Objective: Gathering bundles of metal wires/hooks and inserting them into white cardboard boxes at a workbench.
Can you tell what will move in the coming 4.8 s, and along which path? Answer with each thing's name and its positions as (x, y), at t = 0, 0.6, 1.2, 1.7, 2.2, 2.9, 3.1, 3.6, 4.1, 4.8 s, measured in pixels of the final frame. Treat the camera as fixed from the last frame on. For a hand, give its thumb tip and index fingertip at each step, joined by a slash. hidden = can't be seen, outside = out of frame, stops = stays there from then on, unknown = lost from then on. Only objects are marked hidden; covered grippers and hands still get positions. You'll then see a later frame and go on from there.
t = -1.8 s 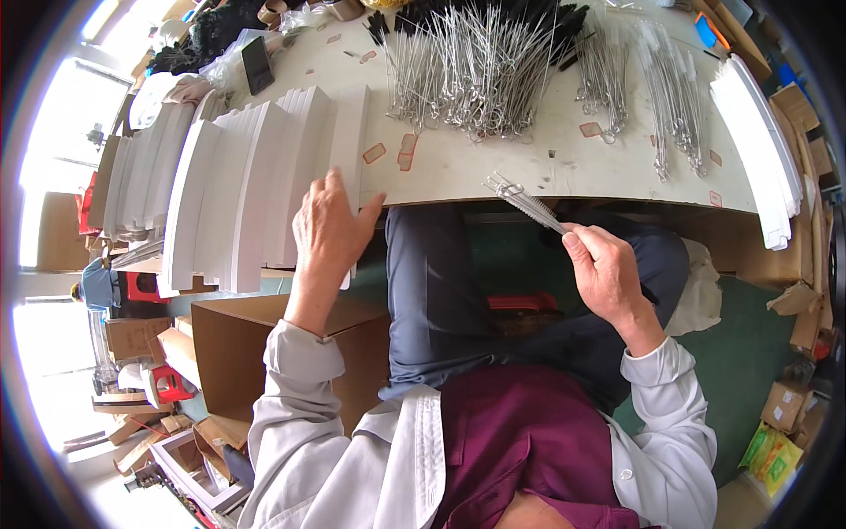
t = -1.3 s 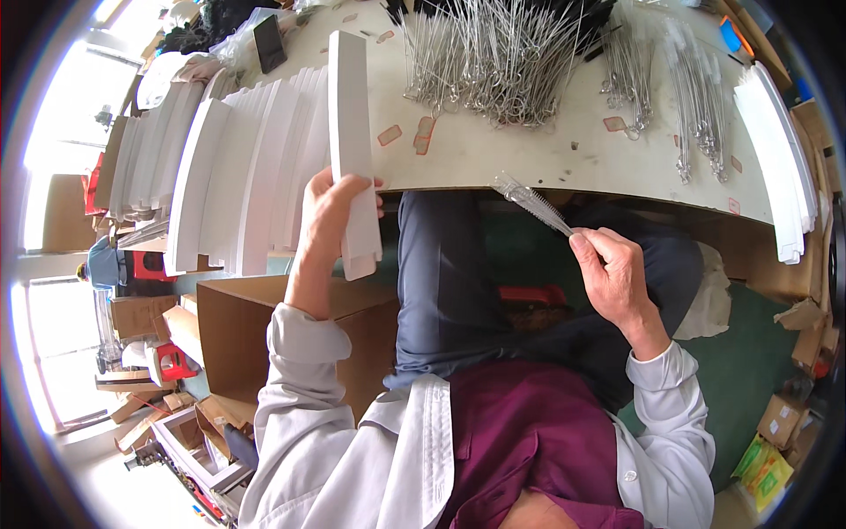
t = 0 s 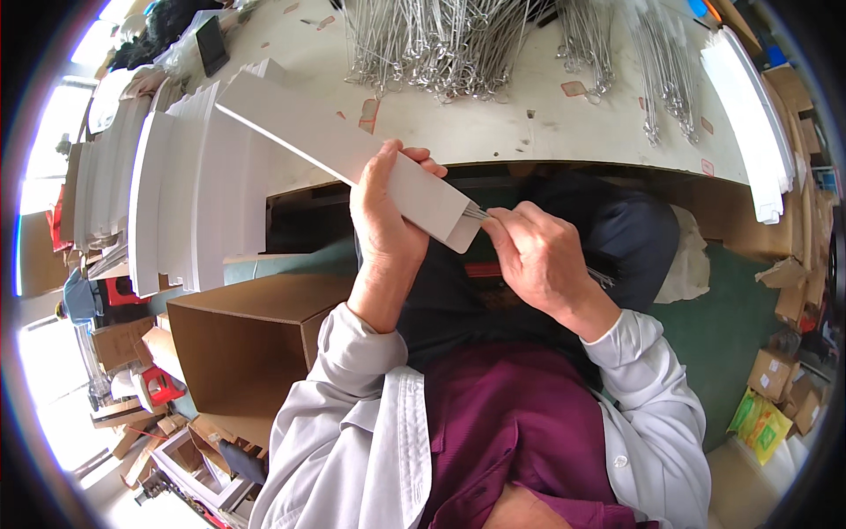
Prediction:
bundle of wire cleaning brushes: (481, 214) (475, 218) (484, 233) (483, 229) (486, 235) (483, 226) (479, 218) (495, 224) (497, 223) (526, 234)
long white cardboard box: (344, 152) (309, 165) (307, 169) (312, 165) (324, 166) (351, 161) (374, 163) (381, 168) (399, 163) (435, 189)
left hand: (388, 146)/(400, 143) (317, 146)/(335, 141) (303, 147)/(319, 144) (312, 149)/(330, 147) (319, 148)/(339, 147) (352, 152)/(371, 153) (366, 157)/(390, 160) (355, 157)/(385, 160) (354, 158)/(389, 158) (440, 221)/(462, 220)
right hand: (489, 224)/(498, 221) (494, 230)/(501, 222) (507, 245)/(512, 231) (506, 242)/(511, 231) (509, 247)/(513, 236) (498, 236)/(502, 227) (481, 232)/(486, 216) (518, 235)/(524, 232) (535, 243)/(540, 227) (504, 260)/(508, 225)

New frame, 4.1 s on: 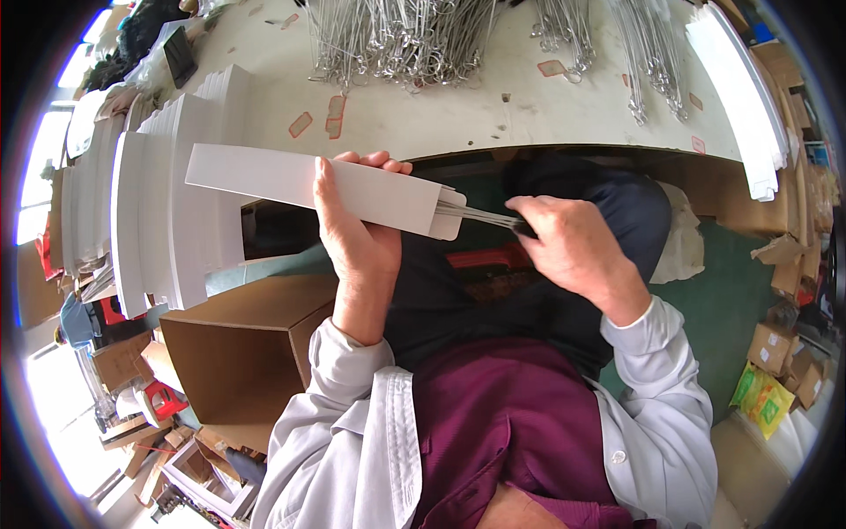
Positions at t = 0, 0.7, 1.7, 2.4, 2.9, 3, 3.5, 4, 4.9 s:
bundle of wire cleaning brushes: (476, 216) (507, 226) (491, 243) (485, 244) (474, 240) (468, 243) hidden hidden hidden
long white cardboard box: (320, 185) (361, 195) (381, 279) (394, 293) (436, 275) (438, 276) (444, 270) (451, 271) (451, 270)
left hand: (320, 162)/(357, 158) (414, 219)/(439, 215) (445, 278)/(445, 226) (451, 286)/(449, 239) (464, 282)/(449, 234) (464, 281)/(448, 234) (466, 280)/(450, 229) (471, 283)/(461, 236) (473, 277)/(451, 230)
right hand: (517, 233)/(521, 217) (484, 255)/(487, 218) (510, 239)/(504, 227) (503, 233)/(493, 232) (474, 255)/(479, 212) (471, 267)/(479, 215) (481, 270)/(463, 253) (479, 263)/(469, 242) (465, 258)/(463, 247)

